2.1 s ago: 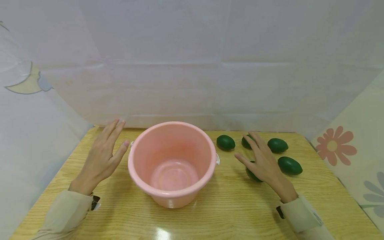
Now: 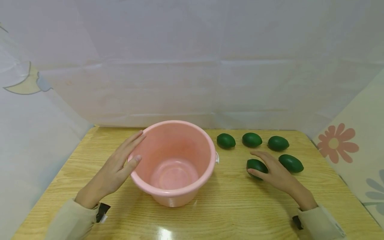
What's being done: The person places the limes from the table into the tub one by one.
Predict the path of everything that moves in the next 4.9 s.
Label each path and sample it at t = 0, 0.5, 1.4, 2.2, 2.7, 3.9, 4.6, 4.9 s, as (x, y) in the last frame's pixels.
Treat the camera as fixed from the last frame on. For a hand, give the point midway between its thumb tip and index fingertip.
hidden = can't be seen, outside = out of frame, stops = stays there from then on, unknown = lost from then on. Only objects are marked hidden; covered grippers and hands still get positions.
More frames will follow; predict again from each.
dark green lime: (257, 168) (257, 168) (257, 168) (252, 165) (249, 162) (238, 145) (226, 138) (221, 136)
right hand: (255, 162) (256, 165) (256, 169) (253, 166) (250, 163) (240, 147) (229, 140) (223, 140)

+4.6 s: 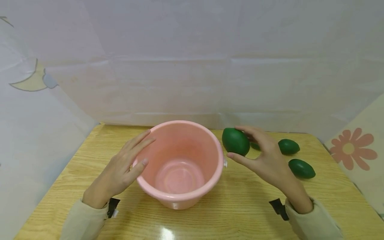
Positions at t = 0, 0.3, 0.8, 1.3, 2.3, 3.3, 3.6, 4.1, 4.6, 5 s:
dark green lime: (236, 142) (230, 140) (221, 138) (212, 141) (199, 143) (192, 149) (192, 149) (192, 151) (185, 159) (185, 159)
right hand: (237, 143) (231, 142) (222, 140) (213, 142) (199, 146) (191, 153) (192, 154) (193, 155) (193, 152) (192, 151)

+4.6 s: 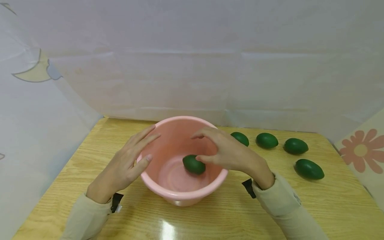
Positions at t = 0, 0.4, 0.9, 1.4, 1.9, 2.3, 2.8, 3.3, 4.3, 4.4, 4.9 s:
right hand: (198, 150) (197, 149) (197, 147) (212, 138) (226, 133) (232, 132) (236, 134) (237, 136) unknown

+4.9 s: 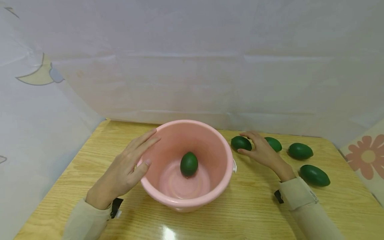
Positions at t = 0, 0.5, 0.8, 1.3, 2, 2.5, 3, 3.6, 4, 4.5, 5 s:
dark green lime: (241, 144) (241, 144) (240, 146) (239, 150) (244, 152) (245, 154) (247, 155) (249, 151) (248, 154) hidden hidden
right hand: (244, 143) (244, 144) (243, 147) (242, 149) (244, 150) (245, 152) (247, 152) (250, 147) (249, 146) (249, 145) (245, 145)

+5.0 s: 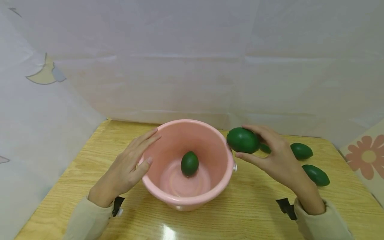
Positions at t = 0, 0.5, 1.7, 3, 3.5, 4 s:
dark green lime: (243, 141) (236, 139) (212, 146) (200, 156) (200, 161) (180, 191)
right hand: (245, 143) (238, 144) (213, 151) (201, 160) (202, 165) (203, 164)

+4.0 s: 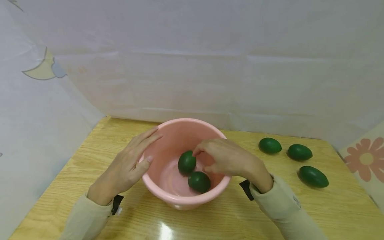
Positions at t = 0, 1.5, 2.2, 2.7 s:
right hand: (203, 164) (203, 147) (224, 143) (234, 143)

